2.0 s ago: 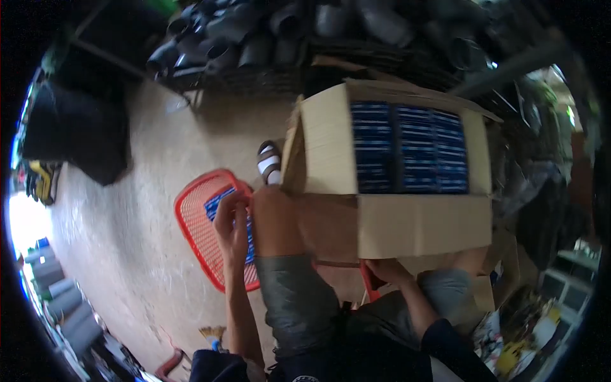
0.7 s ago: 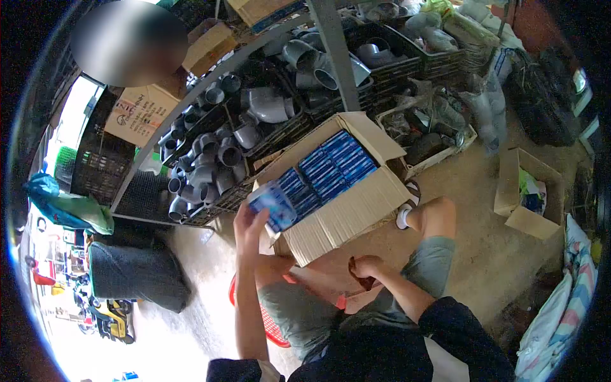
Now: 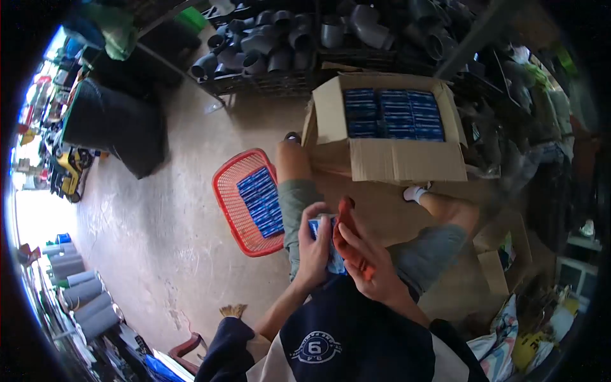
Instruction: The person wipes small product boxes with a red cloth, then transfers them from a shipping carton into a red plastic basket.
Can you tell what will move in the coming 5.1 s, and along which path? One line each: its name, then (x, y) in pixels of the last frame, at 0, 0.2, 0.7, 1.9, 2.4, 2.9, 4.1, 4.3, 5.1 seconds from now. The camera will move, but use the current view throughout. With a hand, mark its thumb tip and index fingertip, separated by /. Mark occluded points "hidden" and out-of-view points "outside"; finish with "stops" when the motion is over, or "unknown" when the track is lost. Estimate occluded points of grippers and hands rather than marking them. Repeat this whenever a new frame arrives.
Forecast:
red cloth: (349, 241) (350, 250) (378, 232) (385, 224) (387, 239) (370, 226) (412, 218) (403, 231) (384, 243)
small blue product box: (328, 244) (322, 236) (342, 242) (344, 204) (364, 198) (351, 187) (366, 227) (364, 236) (348, 212)
left hand: (323, 218)/(325, 208) (319, 215)/(318, 206) (350, 232)/(335, 211) (363, 217)/(348, 197) (370, 201)/(360, 180) (340, 187)/(344, 175) (369, 222)/(362, 200) (369, 215)/(361, 195) (335, 200)/(345, 191)
right hand: (345, 262)/(344, 229) (337, 257)/(337, 220) (357, 228)/(363, 197) (385, 223)/(385, 197) (379, 239)/(381, 210) (356, 256)/(359, 232) (402, 217)/(397, 190) (392, 229)/(392, 201) (371, 260)/(380, 225)

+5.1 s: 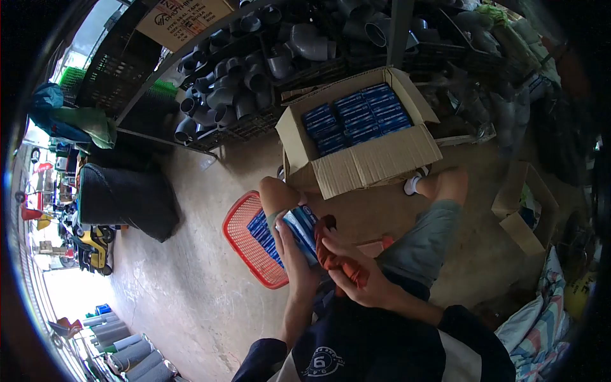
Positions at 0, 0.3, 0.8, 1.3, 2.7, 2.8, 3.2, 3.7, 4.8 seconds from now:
red cloth: (339, 255) (355, 256) (385, 221) (359, 230) (361, 232) (337, 245) (316, 241) (325, 249) (380, 247)
small blue product box: (303, 234) (315, 243) (339, 218) (331, 239) (333, 247) (319, 247) (309, 264) (246, 261) (283, 261)
left hand: (284, 227)/(297, 216) (294, 230)/(302, 222) (330, 218)/(322, 198) (340, 252)/(326, 228) (327, 238)/(329, 221) (306, 229)/(315, 213) (287, 245)/(301, 230) (231, 260)/(241, 250) (285, 268)/(284, 256)
right hand: (332, 273)/(328, 240) (336, 267)/(330, 233) (375, 225)/(374, 193) (353, 228)/(349, 203) (350, 241)/(347, 211) (331, 261)/(327, 229) (309, 256)/(302, 237) (331, 236)/(322, 237) (383, 231)/(379, 235)

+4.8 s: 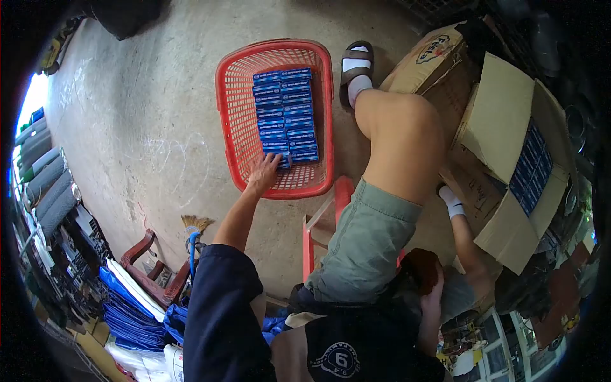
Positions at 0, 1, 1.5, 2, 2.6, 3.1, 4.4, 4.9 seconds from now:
left hand: (274, 172)/(283, 155) (283, 174)/(279, 158) (286, 163)/(277, 153) (292, 166)/(276, 153) (295, 170)/(279, 152) (297, 167)/(281, 152) (290, 163)/(276, 154) (291, 161)/(276, 154)

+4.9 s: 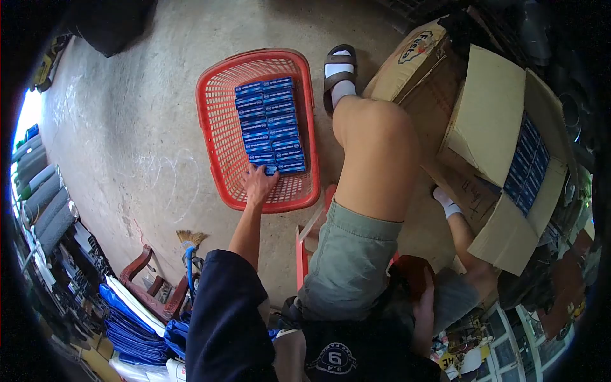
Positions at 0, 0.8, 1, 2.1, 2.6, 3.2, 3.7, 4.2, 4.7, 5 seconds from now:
red cloth: (411, 275) (421, 272) (426, 275) (434, 272) (434, 274) (431, 271) (429, 271) (443, 239) (451, 244) (453, 242)
small blue product box: (264, 170) (263, 187) stops
small blue product box: hidden hidden hidden hidden hidden hidden hidden hidden (520, 118) (539, 160)
left hand: (277, 174)/(263, 166) outside outside outside outside outside outside (551, 230)/(557, 212) (497, 134)/(520, 121) (525, 171)/(540, 157)
right hand: (427, 268)/(418, 261) (441, 271)/(431, 258) (449, 277)/(437, 261) (450, 276)/(440, 261) (452, 278)/(441, 263) (450, 273)/(437, 261) (446, 268)/(438, 257) (447, 237)/(438, 237) (455, 241)/(450, 238) (456, 238)/(451, 239)

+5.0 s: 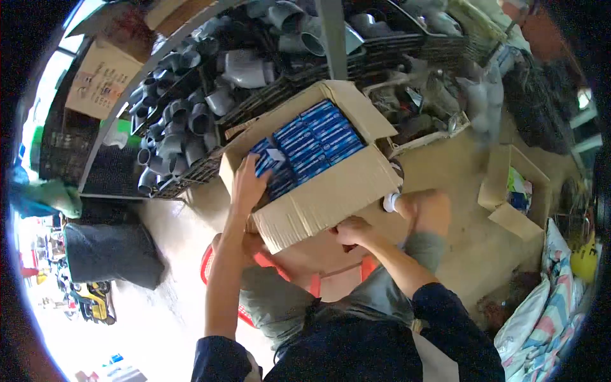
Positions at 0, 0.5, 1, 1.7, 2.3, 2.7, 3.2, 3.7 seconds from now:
red cloth: (344, 239) (323, 261) (269, 308) (295, 279) (272, 273) (272, 285) (280, 290) (315, 306)
small blue product box: (265, 159) (265, 281) (260, 271) (274, 272) (273, 268) (271, 266) (273, 271) (268, 274)
left hand: (268, 177)/(262, 159) (248, 280)/(254, 256) (248, 268)/(265, 260) (260, 264)/(267, 245) (263, 262)/(272, 240) (260, 261)/(272, 241) (263, 266)/(272, 243) (252, 266)/(272, 259)
right hand: (338, 236)/(342, 239) (320, 252)/(319, 256) (274, 320)/(259, 301) (286, 288)/(281, 262) (264, 280)/(260, 259) (266, 289)/(262, 265) (272, 296)/(271, 269) (307, 307)/(300, 295)

